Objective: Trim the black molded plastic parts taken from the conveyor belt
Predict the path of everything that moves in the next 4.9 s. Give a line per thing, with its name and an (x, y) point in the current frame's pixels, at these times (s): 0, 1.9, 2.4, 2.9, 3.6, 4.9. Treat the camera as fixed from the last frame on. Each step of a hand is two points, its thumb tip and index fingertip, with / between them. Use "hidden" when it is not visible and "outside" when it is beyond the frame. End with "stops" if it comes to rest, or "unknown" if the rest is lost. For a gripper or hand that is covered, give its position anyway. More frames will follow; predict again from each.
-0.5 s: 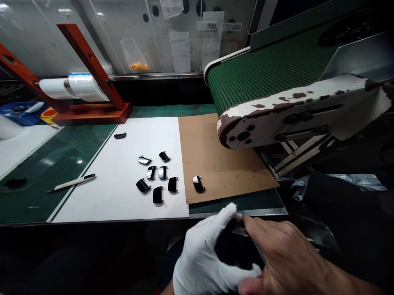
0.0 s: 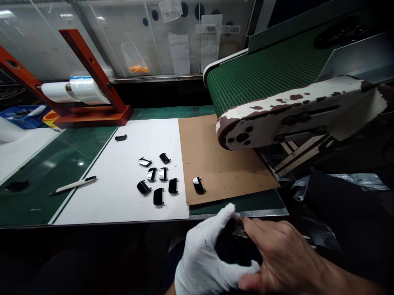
cream-handled trimming knife: (246, 232) hidden hidden (255, 226) (267, 226) (244, 224)
glossy black plastic part: hidden (129, 210) (116, 157) stops
glossy black plastic part: (199, 185) (199, 185) (199, 185) (209, 198) (235, 244) (222, 231)
left hand: (259, 268)/(234, 205) (140, 207)/(125, 194) (197, 200)/(187, 172) (219, 213)/(203, 172) outside/(237, 199) (245, 250)/(221, 194)

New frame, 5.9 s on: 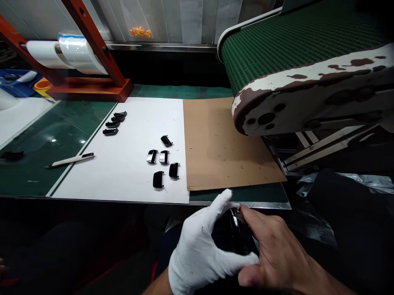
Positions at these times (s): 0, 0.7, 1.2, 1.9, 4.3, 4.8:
cream-handled trimming knife: (240, 215) (235, 215) (230, 217) (256, 225) hidden hidden
glossy black plastic part: (235, 231) (231, 228) (224, 222) (227, 220) hidden hidden
left hand: (257, 262)/(228, 191) (247, 247)/(225, 191) (247, 239)/(221, 192) (257, 256)/(224, 184) outside outside
right hand: (246, 288)/(236, 231) (236, 260)/(231, 223) (229, 248)/(229, 227) (268, 263)/(242, 231) unknown

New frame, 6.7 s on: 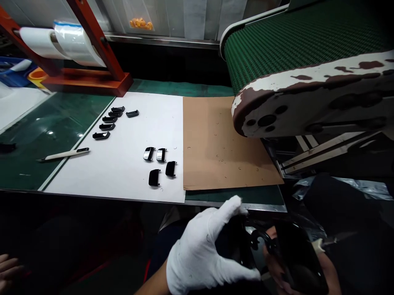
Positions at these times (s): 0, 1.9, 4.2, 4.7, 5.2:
cream-handled trimming knife: (320, 244) hidden hidden hidden (310, 235)
glossy black plastic part: (234, 242) (241, 245) (234, 253) (236, 253) (234, 245)
glossy black plastic part: (298, 256) (294, 237) (302, 267) (302, 268) (295, 255)
curved black plastic runner: (261, 242) (263, 235) (260, 253) (261, 253) (258, 241)
left hand: (258, 282)/(242, 196) (258, 268)/(230, 195) (264, 294)/(242, 206) (264, 291)/(244, 206) (260, 278)/(243, 201)

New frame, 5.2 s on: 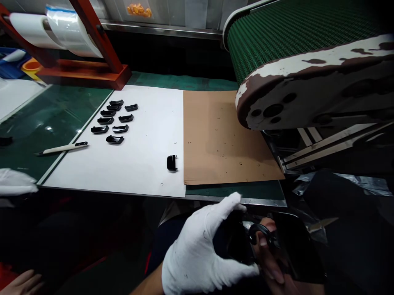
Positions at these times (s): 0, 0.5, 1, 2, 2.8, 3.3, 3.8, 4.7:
cream-handled trimming knife: (313, 228) (285, 229) (259, 242) (245, 259) (260, 254) (269, 251) (271, 257) (288, 252)
glossy black plastic part: (235, 238) (230, 229) (224, 220) (228, 230) (237, 247) (222, 258) (218, 259) (212, 217)
glossy black plastic part: (298, 247) (272, 228) (263, 219) (268, 228) (254, 238) (250, 248) (255, 256) (281, 232)
curved black plastic runner: (260, 234) (249, 223) (243, 217) (247, 224) (240, 241) (235, 253) (236, 255) (264, 243)
left hand: (262, 270)/(246, 194) (242, 250)/(237, 194) (237, 241)/(232, 188) (242, 248)/(231, 198) (260, 272)/(238, 213) (245, 282)/(249, 254) (238, 294)/(228, 233) (221, 230)/(219, 197)
right hand: (271, 243)/(268, 235) (266, 229)/(249, 217) (257, 221)/(246, 223) (256, 224)/(245, 221) unknown

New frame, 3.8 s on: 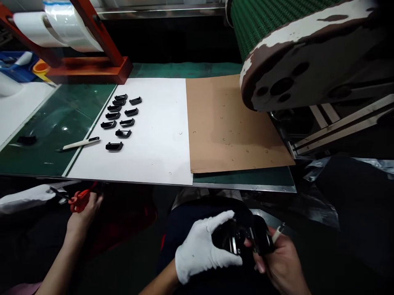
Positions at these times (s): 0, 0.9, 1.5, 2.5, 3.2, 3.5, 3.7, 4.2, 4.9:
cream-handled trimming knife: (276, 235) (294, 231) (275, 204) (271, 200) (270, 214) (255, 227) (256, 223) (260, 210) (286, 199)
glossy black plastic part: (225, 238) (218, 201) (212, 155) stops
glossy black plastic part: (261, 234) (288, 213) (249, 202) (240, 209) (230, 212) (233, 236) (235, 231) (235, 221) (236, 206)
curved black plastic runner: (243, 234) (270, 223) (264, 203) (260, 210) (244, 210) hidden hidden hidden hidden
left hand: (244, 267)/(234, 215) (227, 212)/(225, 182) (244, 219)/(234, 165) (255, 234)/(250, 179) (240, 221)/(238, 188) (249, 251)/(241, 208) (248, 246)/(245, 202) (220, 210)/(227, 192) (257, 224)/(245, 178)
right hand: (254, 234)/(249, 244) (281, 223)/(276, 225) (261, 199)/(253, 201) (252, 204)/(248, 207) (244, 202)/(239, 204) (241, 221)/(236, 223) (245, 217)/(232, 220) (262, 217)/(251, 209) (298, 203)/(270, 195)

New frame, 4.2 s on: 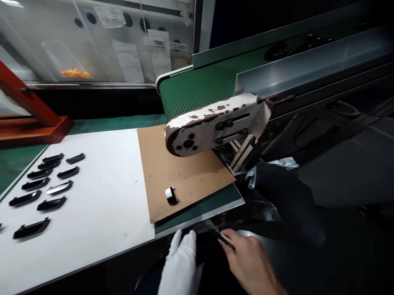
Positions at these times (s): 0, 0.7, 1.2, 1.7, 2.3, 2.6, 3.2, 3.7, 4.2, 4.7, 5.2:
cream-handled trimming knife: (223, 238) (228, 220) (201, 231) (200, 234) (200, 243) (200, 245) (197, 235) (198, 237) (204, 253) (218, 240) (205, 266)
glossy black plastic part: (196, 265) (191, 247) (192, 260) (195, 261) (193, 257) (192, 256) (189, 256) (189, 261) (187, 250) (182, 243) (182, 243)
left hand: (191, 258)/(194, 232) (212, 258)/(194, 214) (217, 269)/(200, 224) (214, 272)/(197, 224) (213, 273)/(193, 224) (213, 267)/(195, 223) (211, 268)/(191, 219) (211, 273)/(192, 222) (207, 262)/(187, 221) (199, 244)/(183, 212) (192, 253)/(182, 218)
right hand: (225, 246)/(216, 242) (233, 221)/(220, 221) outside/(201, 248) outside/(204, 250) outside/(206, 253) (194, 290)/(208, 257) outside/(199, 248) outside/(197, 243) (188, 286)/(206, 265) (195, 244)/(195, 245) (200, 227)/(199, 231)

